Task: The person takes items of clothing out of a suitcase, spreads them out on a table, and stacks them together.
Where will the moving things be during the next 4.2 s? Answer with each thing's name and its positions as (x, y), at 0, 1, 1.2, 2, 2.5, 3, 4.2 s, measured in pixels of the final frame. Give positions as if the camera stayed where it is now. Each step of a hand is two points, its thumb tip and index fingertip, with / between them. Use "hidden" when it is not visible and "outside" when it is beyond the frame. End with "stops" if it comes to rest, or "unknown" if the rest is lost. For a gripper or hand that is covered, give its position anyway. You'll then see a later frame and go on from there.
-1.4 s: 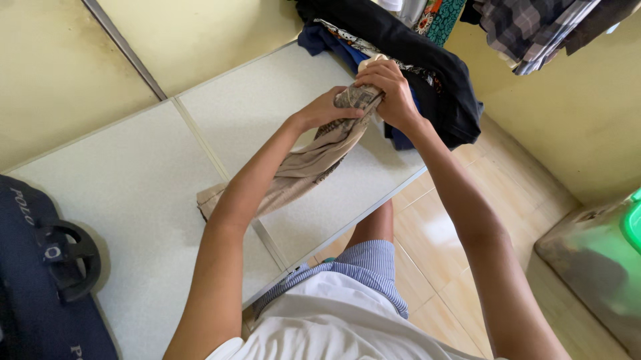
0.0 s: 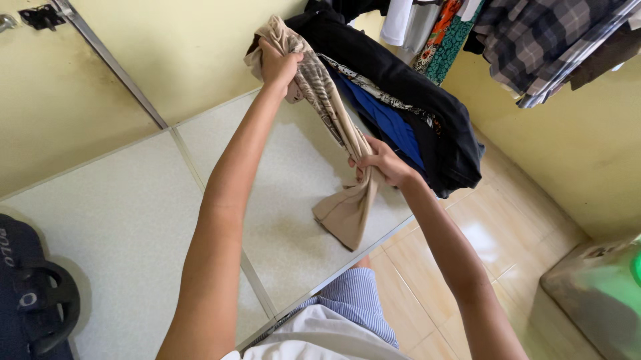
beige printed shirt: (335, 120) (376, 82) (379, 68) (384, 18) (374, 15) (377, 15) (378, 25)
left hand: (300, 55)/(260, 34) (307, 13)/outside (312, 0)/outside outside outside outside (354, 16)/outside
right hand: (358, 164)/(348, 139) (449, 139)/(438, 97) (450, 115)/(442, 84) (452, 50)/(444, 38) (434, 55)/(436, 43) (421, 70)/(426, 39) (440, 69)/(452, 45)

